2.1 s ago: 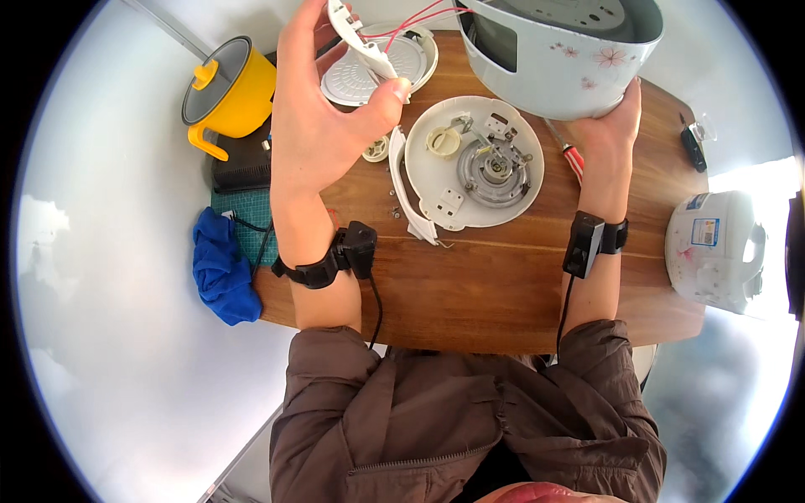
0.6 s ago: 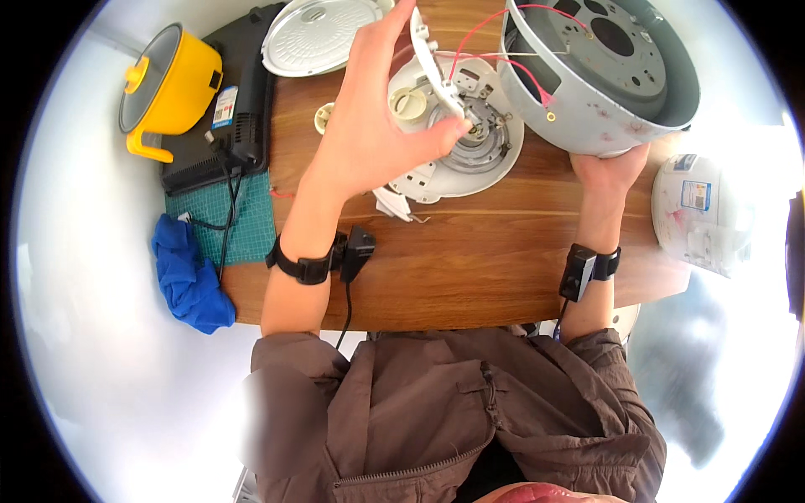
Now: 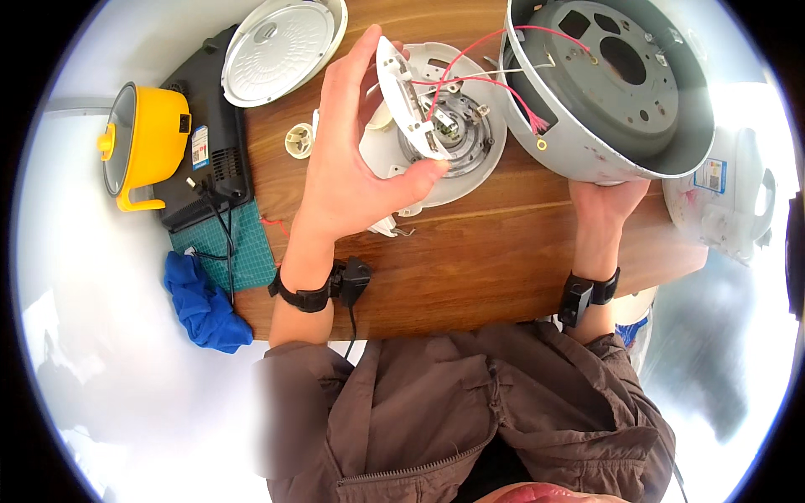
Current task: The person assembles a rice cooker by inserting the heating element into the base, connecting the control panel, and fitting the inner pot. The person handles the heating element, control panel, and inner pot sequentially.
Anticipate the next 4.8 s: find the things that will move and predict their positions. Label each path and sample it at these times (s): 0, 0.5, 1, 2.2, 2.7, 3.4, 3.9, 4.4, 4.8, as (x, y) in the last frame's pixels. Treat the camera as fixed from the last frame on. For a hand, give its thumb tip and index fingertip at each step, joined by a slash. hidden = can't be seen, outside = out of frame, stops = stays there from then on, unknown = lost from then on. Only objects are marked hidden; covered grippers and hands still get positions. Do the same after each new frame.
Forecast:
floral rice cooker body: (604, 86) (609, 111) (605, 112) (544, 71) (533, 67) (515, 59) (499, 54) (371, 81) (339, 64)
white control panel with wires: (409, 101) (446, 121) (444, 118) (287, 124) (271, 141) (296, 108) (233, 134) (215, 131) (204, 120)
left hand: (443, 164)/(385, 33) (463, 185)/(424, 48) (462, 182)/(425, 45) (350, 192)/(245, 26) (354, 219)/(226, 37) (378, 163)/(236, 47) (277, 169)/(195, 45) (254, 148)/(199, 98) (227, 125)/(188, 96)
right hand: (651, 144)/(628, 111) (645, 168)/(623, 138) (629, 173)/(619, 152) (607, 120)/(582, 86) unknown

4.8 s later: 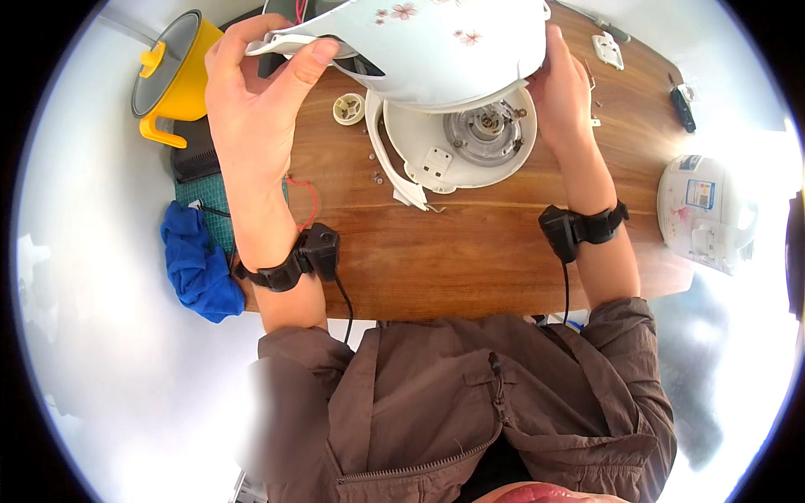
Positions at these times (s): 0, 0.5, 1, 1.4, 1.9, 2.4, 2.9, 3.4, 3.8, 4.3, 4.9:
floral rice cooker body: (421, 40) (396, 25) (349, 18) (292, 11) (298, 16) (379, 20) (462, 10) outside (551, 3) (537, 9) (489, 20)
white control panel with wires: (292, 44) (254, 46) (193, 65) (148, 86) (136, 99) (168, 80) (228, 75) (287, 75) (325, 70) (294, 65) (283, 47)
round metal heating element: (484, 130) (484, 130) (481, 129) (507, 132) (551, 180) (603, 157) (558, 127) (543, 57) (525, 2) (538, 58) (547, 139)
left hand: (319, 53)/(280, 20) (283, 37)/(250, 26) (211, 50)/(200, 37) (156, 69)/(171, 47) (145, 84)/(166, 45) (193, 61)/(192, 20) (272, 60)/(236, 36) (407, 127)/(321, 47) (427, 134)/(354, 50) (374, 94)/(323, 41) (312, 38)/(302, 13)
right hand: (551, 34)/(520, 28) (500, 96)/(512, 79) (473, 126)/(496, 106) (508, 125)/(523, 111) (555, 171)/(550, 158) (628, 149)/(594, 123) (583, 108)/(542, 82) (586, 102)/(531, 68) (562, 89)/(512, 61) (512, 85)/(482, 62) (551, 146)/(565, 136)

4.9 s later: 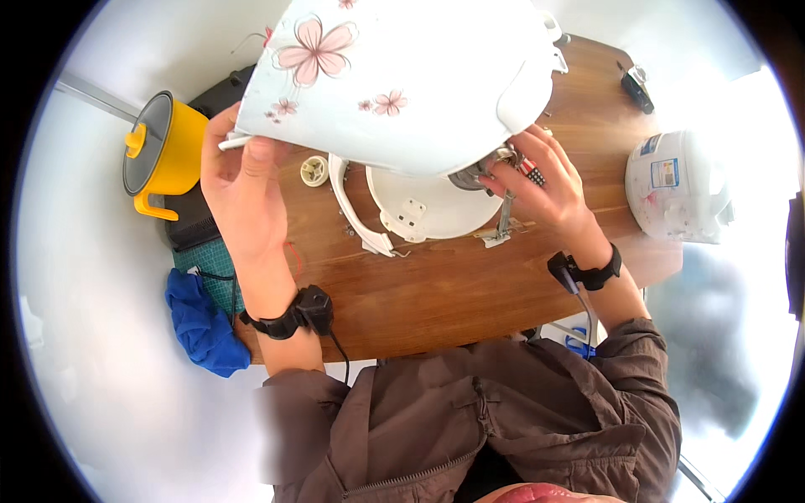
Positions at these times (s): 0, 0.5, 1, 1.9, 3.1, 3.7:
floral rice cooker body: (400, 75) (386, 82) (335, 62) (329, 67) (380, 46) (378, 54)
white control panel with wires: (237, 141) (236, 131) (217, 131) (219, 132) (284, 137) (282, 137)
round metal heating element: (475, 171) (461, 183) (461, 188) (462, 188) (448, 195) (494, 175)
left hand: (255, 133)/(248, 105) (252, 120)/(254, 100) (233, 120)/(235, 97) (236, 123)/(233, 89) (355, 146)/(305, 114) (349, 145)/(300, 112)
right hand: (493, 172)/(500, 160) (487, 199)/(483, 197) (480, 194)/(476, 190) (497, 181)/(489, 170) (482, 198)/(460, 191) (494, 173)/(502, 150)

